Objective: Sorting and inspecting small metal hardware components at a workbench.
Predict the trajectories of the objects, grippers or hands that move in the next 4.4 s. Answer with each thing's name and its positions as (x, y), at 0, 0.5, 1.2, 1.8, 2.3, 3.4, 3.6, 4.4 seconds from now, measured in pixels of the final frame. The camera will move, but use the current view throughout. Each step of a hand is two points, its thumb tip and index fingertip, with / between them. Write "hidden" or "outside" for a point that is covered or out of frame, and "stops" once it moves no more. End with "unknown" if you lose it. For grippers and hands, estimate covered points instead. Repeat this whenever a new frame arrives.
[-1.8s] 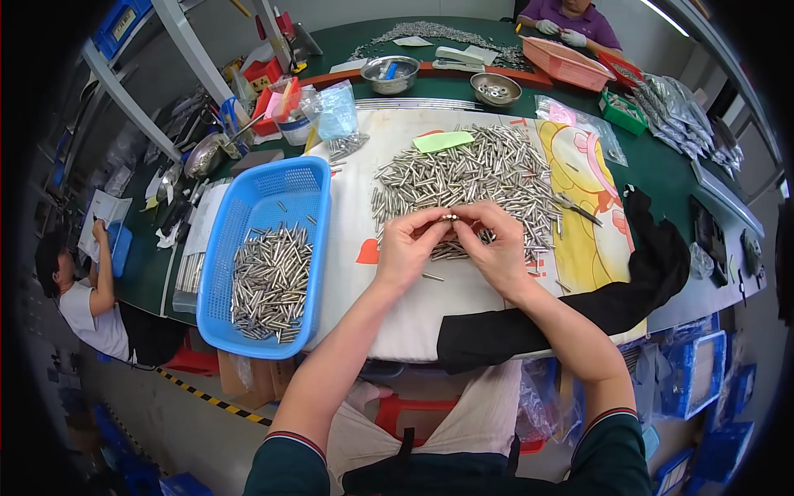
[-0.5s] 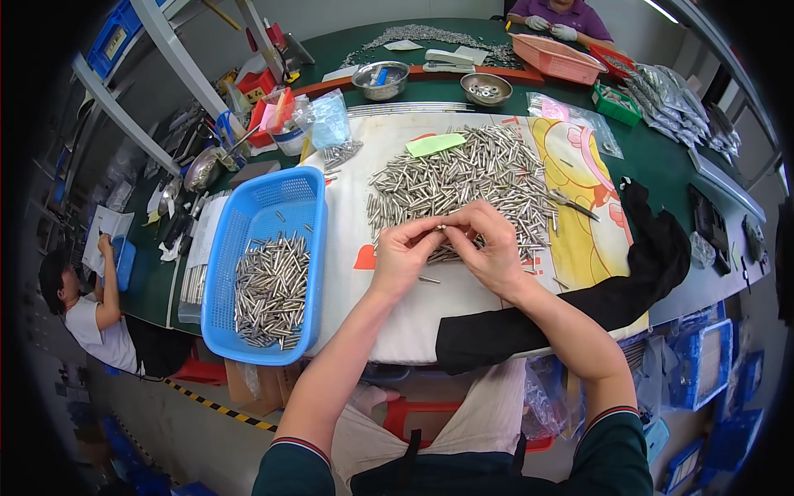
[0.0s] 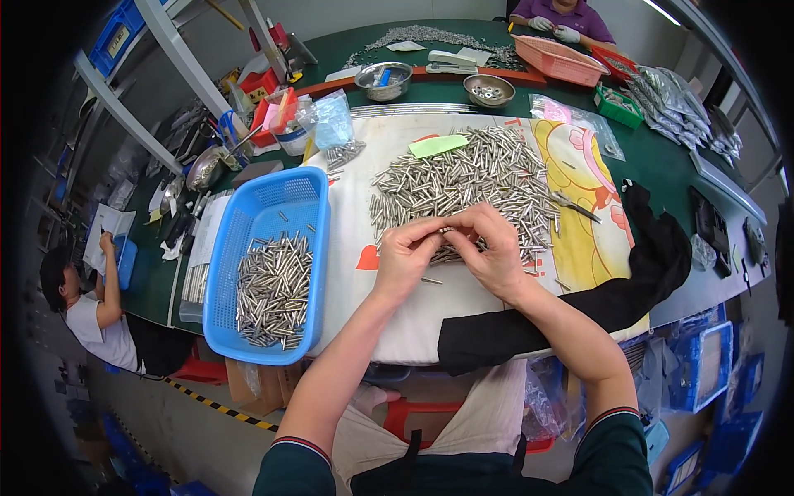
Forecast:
first bunch of small metal pins: (444, 231) (445, 230) (444, 229) (447, 236) (447, 238) (449, 260) (469, 246) (456, 247)
left hand: (438, 237)/(446, 222) (437, 237)/(441, 224) (443, 238)/(453, 229) (440, 242)/(449, 241) (438, 239)/(448, 241) (456, 258)/(465, 227) (457, 268)/(457, 215) (457, 257)/(471, 244)
right hand: (449, 232)/(448, 224) (450, 232)/(447, 222) (450, 232)/(452, 228) (453, 222)/(446, 228) (454, 229)/(445, 229) (445, 234)/(447, 263) (448, 219)/(467, 253) (435, 246)/(455, 260)

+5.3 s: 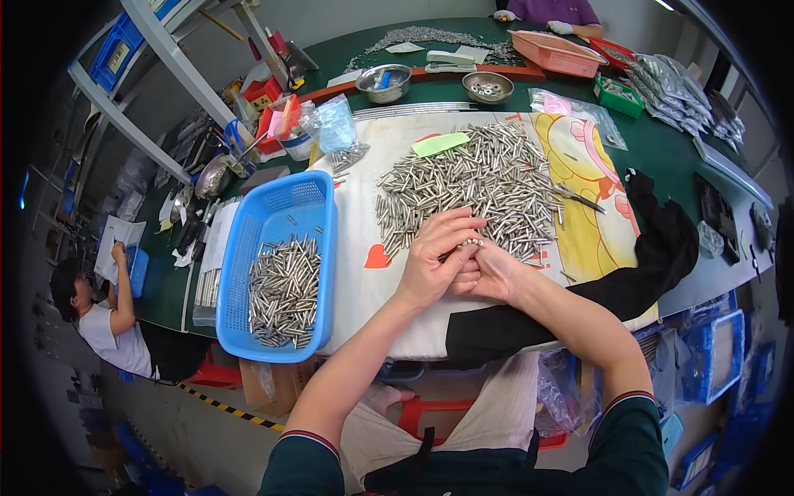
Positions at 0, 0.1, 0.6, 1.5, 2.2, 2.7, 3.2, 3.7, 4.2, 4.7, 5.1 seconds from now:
first bunch of small metal pins: (470, 242) (466, 242) (298, 288) hidden hidden hidden hidden hidden hidden hidden hidden
left hand: (470, 250)/(477, 241) (465, 246)/(471, 237) (299, 283)/(299, 271) (425, 289)/(424, 283) (386, 260)/(385, 257) (405, 277)/(410, 271) (406, 278)/(413, 272) (416, 281)/(419, 274) (426, 278)/(427, 273) (454, 261)/(451, 255) (501, 283)/(505, 276)
right hand: (450, 234)/(456, 250) (448, 230)/(459, 250) (443, 227)/(448, 260) (442, 254)/(443, 249) (437, 270)/(438, 264) (444, 268)/(450, 265) (446, 265)/(449, 264) (451, 268)/(452, 267) (467, 228)/(468, 225) (476, 223)/(475, 217) (478, 211)/(477, 207)

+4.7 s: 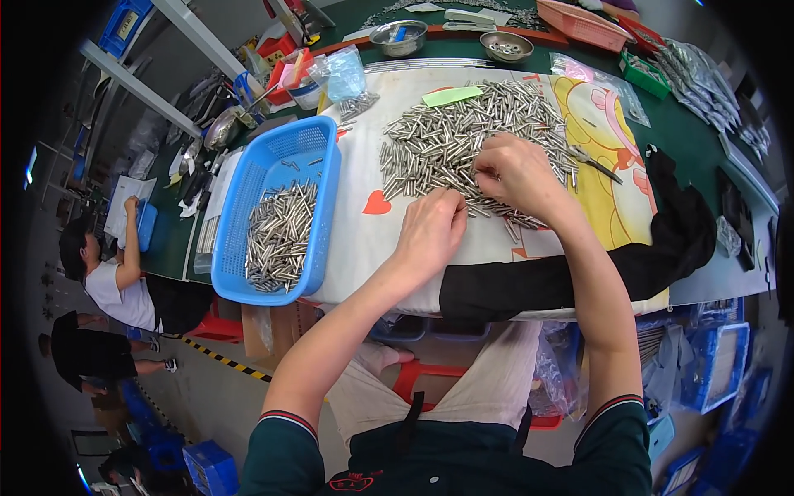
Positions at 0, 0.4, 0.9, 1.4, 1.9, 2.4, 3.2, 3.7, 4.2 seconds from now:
left hand: (457, 213)/(455, 207) (507, 241)/(511, 234) (499, 246)/(505, 237) (501, 241)/(503, 232) (448, 174)/(453, 164) (442, 167)/(444, 155) stops
right hand: (484, 175)/(483, 170) (486, 164)/(486, 160) (483, 165)/(485, 162) (476, 167)/(478, 163) (471, 153)/(474, 150) (456, 164)/(455, 155) (458, 170)/(453, 153) (457, 171)/(455, 157) (457, 169)/(456, 167)

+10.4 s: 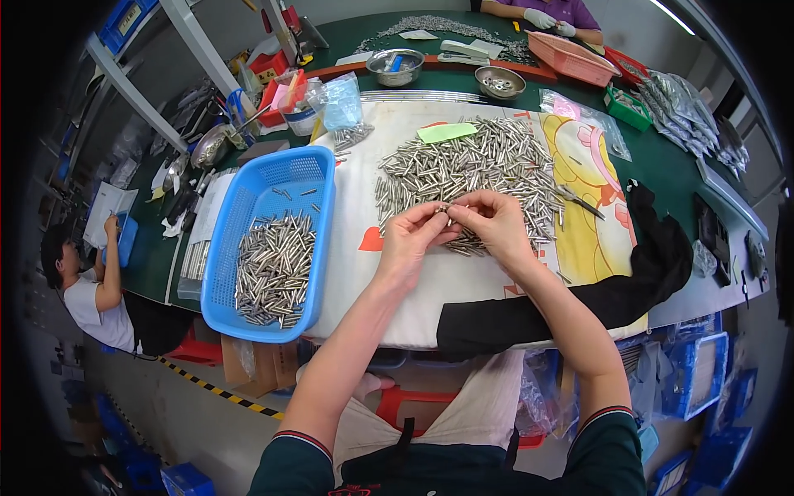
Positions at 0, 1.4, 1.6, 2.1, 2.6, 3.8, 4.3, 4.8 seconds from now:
second bunch of small metal pins: (444, 212) (445, 214) (444, 215) (444, 214) (444, 211) (441, 207) (437, 201) (434, 194)
third bunch of small metal pins: hidden hidden hidden (459, 212) (464, 207) (480, 190) (312, 197) hidden
left hand: (440, 214)/(448, 208) (441, 220)/(446, 211) (441, 220)/(445, 211) (437, 215)/(444, 212) (435, 213)/(445, 211) (432, 209)/(443, 208) (429, 207)/(444, 211) (426, 204)/(437, 195)
right hand: (449, 211)/(451, 207) (451, 213)/(449, 207) (450, 215)/(447, 207) (458, 197)/(455, 207) (466, 191)/(464, 205) (482, 182)/(477, 189) (307, 191)/(307, 181) (439, 195)/(437, 187)

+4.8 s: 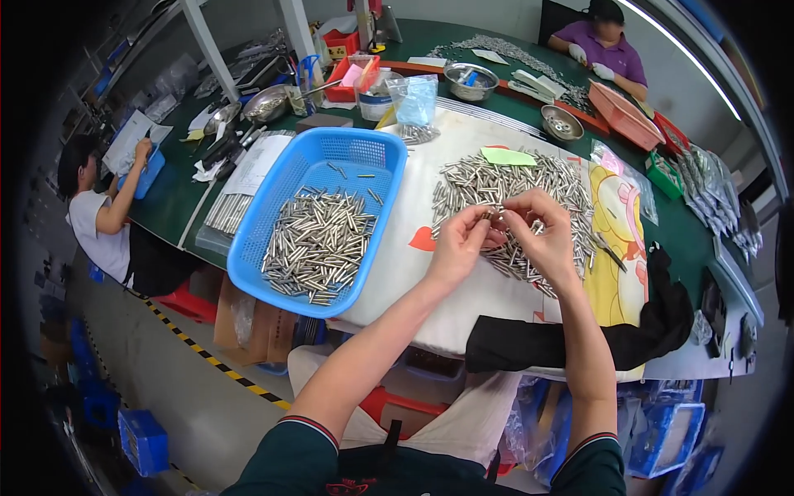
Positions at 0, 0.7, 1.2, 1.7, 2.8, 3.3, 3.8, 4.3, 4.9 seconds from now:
second bunch of small metal pins: (494, 213) (490, 230) (495, 233) (498, 240) (486, 224) (489, 230) stops
left hand: (482, 220)/(493, 215) (492, 240)/(495, 212) (489, 239)/(492, 197) (500, 255)/(497, 206) (485, 231)/(491, 217) (487, 236)/(491, 221) (491, 237)/(493, 223) (495, 238)/(497, 239) (485, 229)/(483, 230)
right hand: (501, 216)/(501, 207) (500, 233)/(499, 229) (501, 245)/(496, 229) (505, 228)/(504, 234) (499, 223)/(494, 224) (499, 226)/(496, 222) unknown

